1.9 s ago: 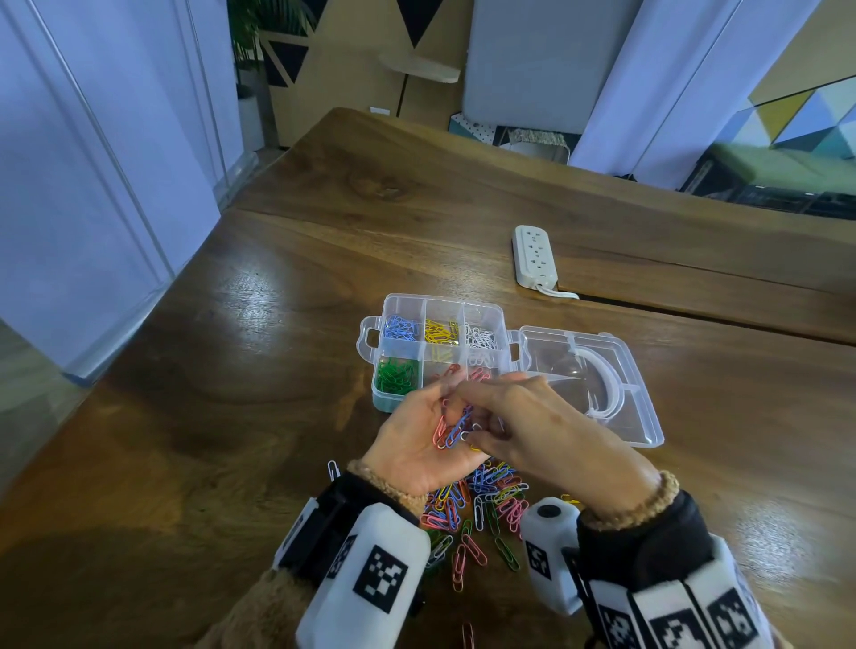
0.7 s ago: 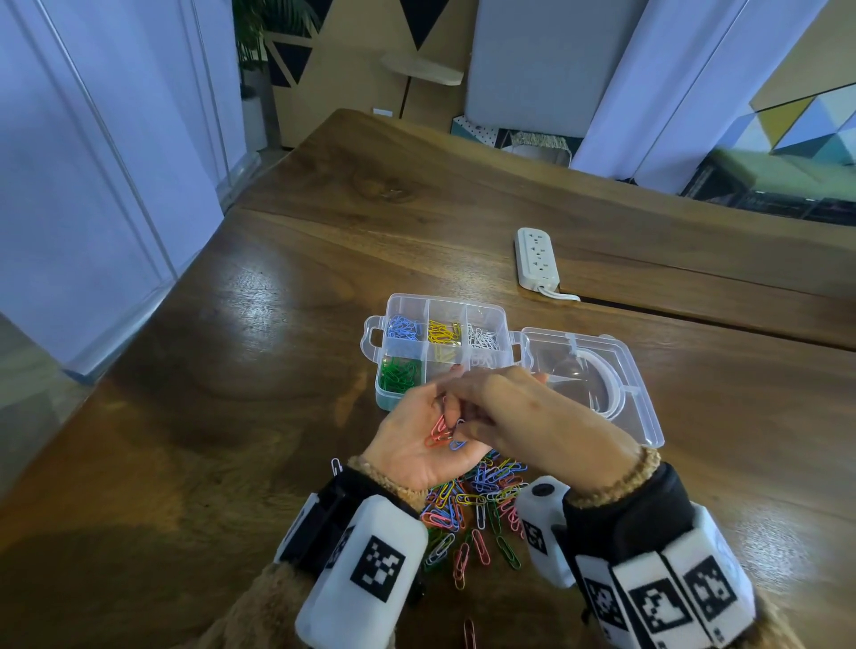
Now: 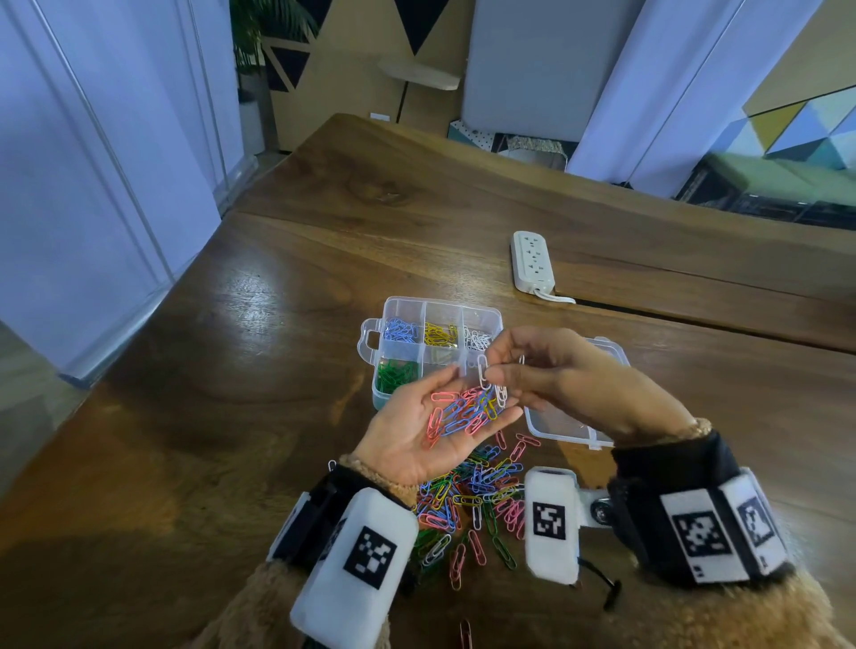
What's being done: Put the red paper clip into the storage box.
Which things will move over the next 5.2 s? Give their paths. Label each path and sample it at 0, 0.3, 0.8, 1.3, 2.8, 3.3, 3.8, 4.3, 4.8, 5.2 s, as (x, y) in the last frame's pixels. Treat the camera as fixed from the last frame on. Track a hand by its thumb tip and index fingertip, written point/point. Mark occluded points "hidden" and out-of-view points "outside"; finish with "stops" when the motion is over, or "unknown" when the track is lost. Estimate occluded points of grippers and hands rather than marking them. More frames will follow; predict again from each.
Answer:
handful of mixed paper clips, mostly blue: (461, 412) (457, 408) (457, 411) (446, 407) (445, 410) (439, 410) (440, 413) (432, 413) (427, 419) (438, 419)
linked white paper clips: (491, 381) (496, 374) (494, 376) (509, 309) hidden hidden hidden hidden hidden hidden
bunch of pink paper clips: (436, 419) (432, 418) (433, 418) (421, 413) (425, 408) (419, 407) (422, 402) (416, 404) (419, 404) (420, 421)
bunch of yellow paper clips: (490, 405) (482, 402) (483, 403) (467, 399) (473, 410) (467, 406) (465, 410) hidden hidden hidden
left hand: (463, 366)/(501, 374) (460, 365)/(501, 374) (463, 367)/(510, 383) (445, 365)/(499, 374) (422, 339)/(484, 372) (432, 342)/(481, 360) (445, 359)/(483, 372) (440, 359)/(474, 366) (448, 376)/(456, 378) (445, 365)/(467, 374)
right hand: (485, 379)/(486, 378) (497, 368)/(491, 365) (487, 361)/(496, 360) (510, 299)/(512, 295) (457, 390)/(448, 379) (449, 385)/(437, 379) (439, 374)/(424, 370) (421, 383)/(418, 378) (413, 405)/(398, 397) (418, 400)/(400, 405)

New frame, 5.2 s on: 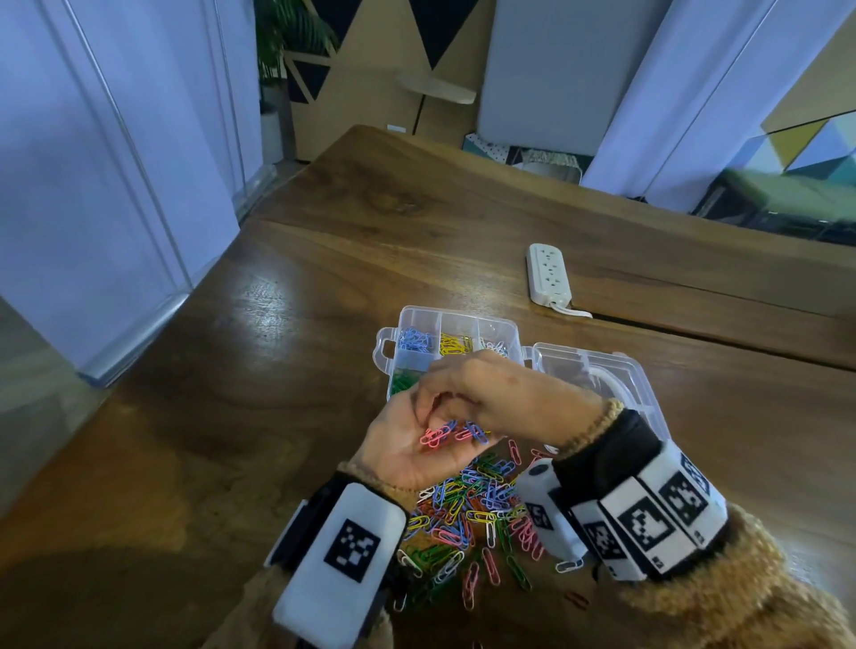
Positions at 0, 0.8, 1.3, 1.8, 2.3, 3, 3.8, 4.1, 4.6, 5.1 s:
handful of mixed paper clips, mostly blue: (455, 432) (472, 441) (444, 428) (439, 431) (442, 424) (439, 419) (399, 380) (408, 381) (430, 390) (432, 397)
bunch of pink paper clips: (436, 434) (438, 419) (467, 421) (460, 426) (464, 409) (466, 417) (497, 399) (497, 399) hidden hidden
bunch of yellow paper clips: hidden hidden hidden hidden hidden hidden (412, 374) (423, 374) (447, 382) (446, 386)
left hand: (462, 377)/(486, 387) (474, 386)/(500, 380) (456, 370)/(491, 402) (455, 368)/(493, 389) (452, 358)/(503, 389) (450, 359)/(500, 393) (373, 338)/(436, 352) (369, 332)/(444, 352) (379, 340)/(465, 361) (407, 343)/(478, 362)
right hand: (434, 411)/(416, 417) (436, 429)/(427, 423) (464, 434)/(456, 423) (456, 440)/(449, 428) (455, 419)/(455, 405) (459, 433)/(460, 415) (502, 379)/(500, 376) (514, 374)/(501, 376) (473, 372)/(456, 364) (458, 398)/(440, 366)

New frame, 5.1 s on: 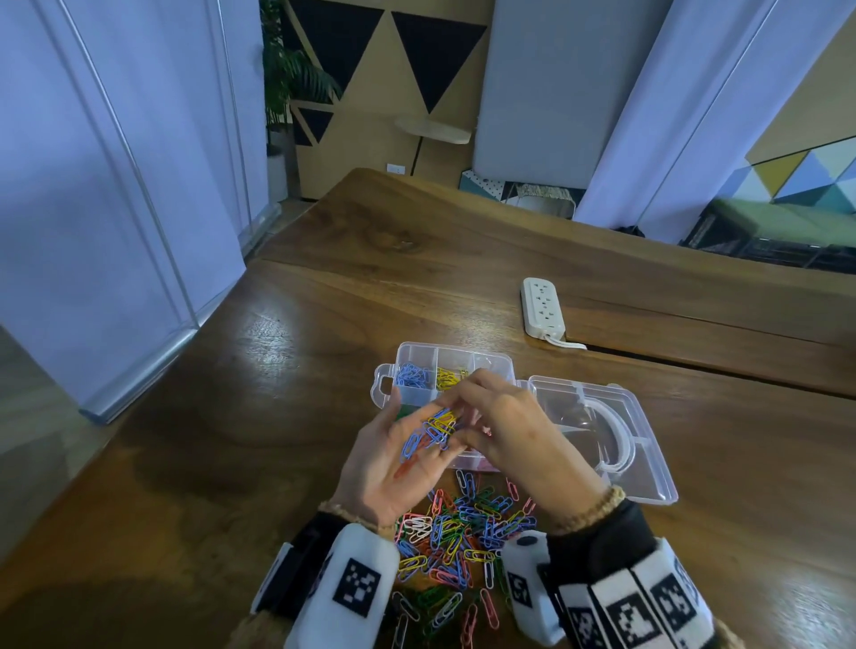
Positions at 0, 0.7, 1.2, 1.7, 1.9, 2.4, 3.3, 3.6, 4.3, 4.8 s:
handful of mixed paper clips, mostly blue: (428, 434) (436, 444) (434, 440) (416, 434) (405, 428) (404, 429) (402, 449) (413, 440) (388, 425) (371, 414)
bunch of yellow paper clips: (441, 423) (440, 427) (464, 410) (469, 344) (453, 378) hidden hidden hidden hidden hidden
red paper clip: (405, 467) (416, 472) (409, 470) (396, 461) (384, 453) (391, 457) (402, 460) (401, 465) (431, 446) (451, 434)
left hand: (404, 381)/(472, 399) (422, 388)/(481, 401) (423, 390)/(478, 400) (408, 391)/(460, 394) (378, 382)/(433, 389) (369, 372)/(437, 381) (383, 381)/(450, 406) (395, 383)/(456, 403) (398, 381)/(469, 402) (338, 372)/(403, 365)
right hand: (453, 435)/(435, 403) (449, 432)/(441, 385) (475, 424)/(463, 388) (485, 355)/(469, 343) (480, 349)/(465, 349) (419, 431)/(400, 422) (410, 440)/(413, 440) (406, 429)/(405, 425) (411, 467)/(405, 460) (463, 390)/(460, 392)

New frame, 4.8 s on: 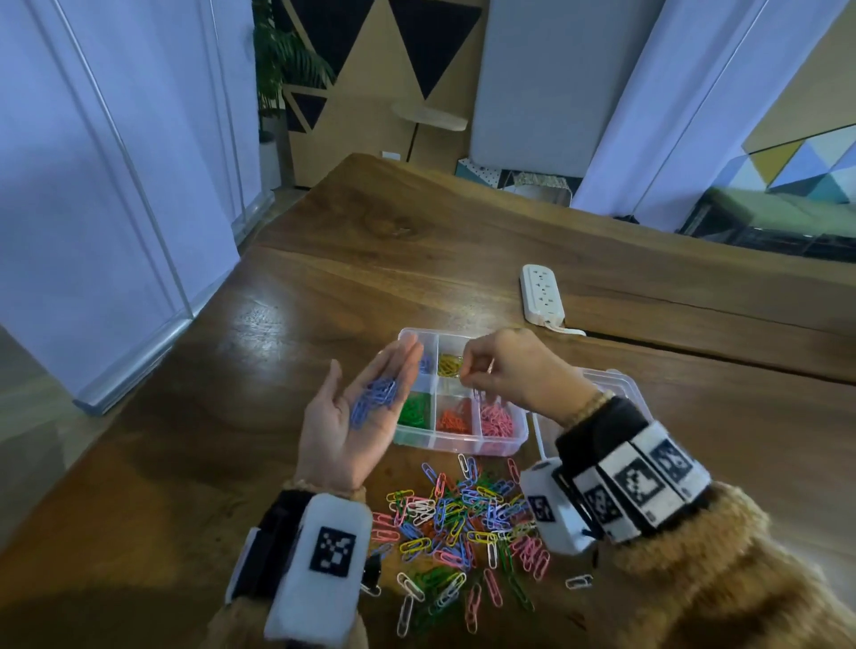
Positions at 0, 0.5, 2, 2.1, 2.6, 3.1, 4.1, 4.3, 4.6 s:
handful of mixed paper clips, mostly blue: (373, 399) (409, 407) (424, 428) (424, 427) (426, 430) (386, 411) (409, 341) (414, 328) (420, 310)
left hand: (339, 357)/(404, 349) (367, 357)/(445, 367) (424, 383)/(465, 395) (436, 379)/(466, 399) (432, 378)/(474, 398) (389, 367)/(438, 368) (385, 290)/(387, 314) (388, 258)/(395, 296) (425, 246)/(435, 301)
right hand: (465, 374)/(462, 376) (446, 384)/(435, 382) (446, 406)/(446, 410) (446, 407)/(448, 410) (453, 409)/(456, 405) (513, 348)/(505, 353) (518, 400)/(520, 393) (509, 384)/(507, 378) (519, 373)/(515, 369)

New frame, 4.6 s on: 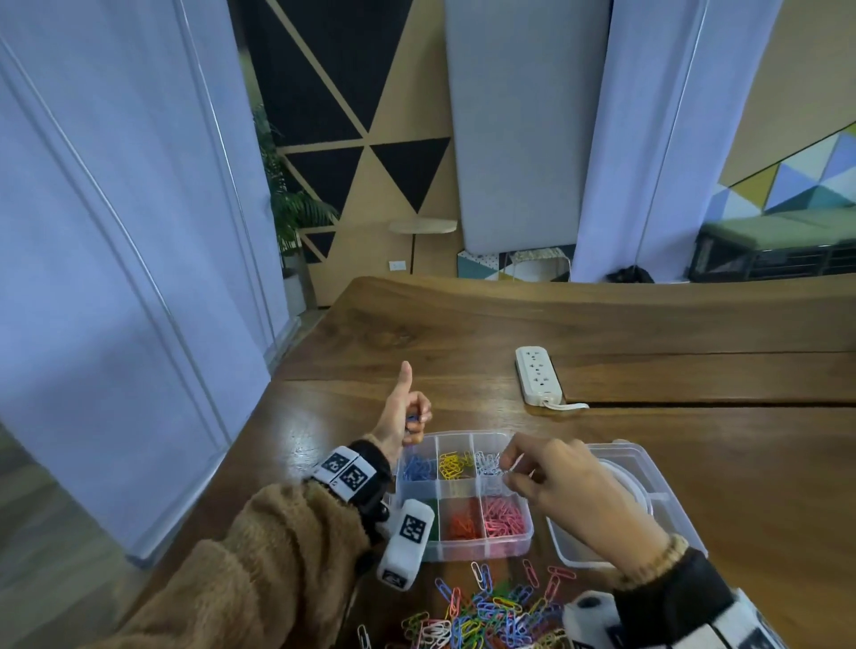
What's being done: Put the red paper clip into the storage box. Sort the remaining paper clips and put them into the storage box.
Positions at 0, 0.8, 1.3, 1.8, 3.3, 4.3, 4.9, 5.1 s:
handful of mixed paper clips, mostly blue: (412, 420) (417, 469) stops
pile of colored paper clips: (487, 612) (487, 612) (487, 612) outside (446, 625) stops
handful of multicolored paper clips: hidden hidden hidden hidden (475, 553) (455, 554) stops
small bunch of blue paper clips: hidden hidden hidden hidden (486, 550) (470, 547) (486, 531) (489, 535)
left hand: (405, 363)/(423, 410) (403, 372)/(429, 419) (474, 613)/(474, 585) outside/(412, 589) (487, 516)/(505, 504) (465, 498)/(504, 503) (475, 512)/(507, 514) (472, 508)/(509, 511)
right hand: (501, 470)/(497, 467) (506, 480)/(499, 479) outside/(518, 553) outside/(550, 591) (509, 521)/(469, 514) (473, 550)/(480, 538) (498, 547)/(496, 534) (494, 546)/(502, 537)

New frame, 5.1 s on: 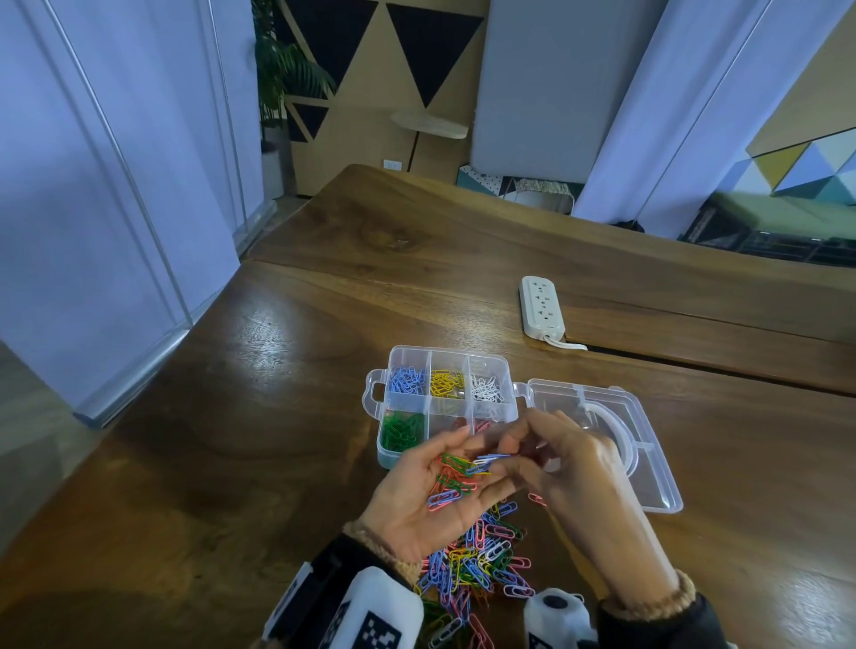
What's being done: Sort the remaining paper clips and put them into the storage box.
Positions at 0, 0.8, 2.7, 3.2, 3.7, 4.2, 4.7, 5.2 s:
handful of multicolored paper clips: (456, 478) (459, 481) (406, 450) (383, 438) (396, 442) (400, 448) (410, 454) (409, 452)
small bunch of blue paper clips: (490, 460) hidden (450, 377) (406, 374) hidden hidden hidden hidden
pair of white paper clips: hidden (489, 467) (438, 428) (406, 422) (426, 416) (428, 430) (437, 429) (450, 421)
left hand: (477, 432)/(522, 442) (480, 430)/(513, 443) (426, 383)/(462, 398) (330, 507)/(372, 487) (391, 385)/(452, 395) (410, 397)/(461, 407) (421, 405)/(462, 413) (417, 402)/(452, 396)
right hand: (493, 472)/(507, 466) (485, 487)/(472, 463) (444, 381)/(450, 376) (427, 354)/(415, 358) (440, 417)/(420, 401) (442, 430)/(429, 417) (443, 431)/(443, 422) (452, 436)/(465, 432)

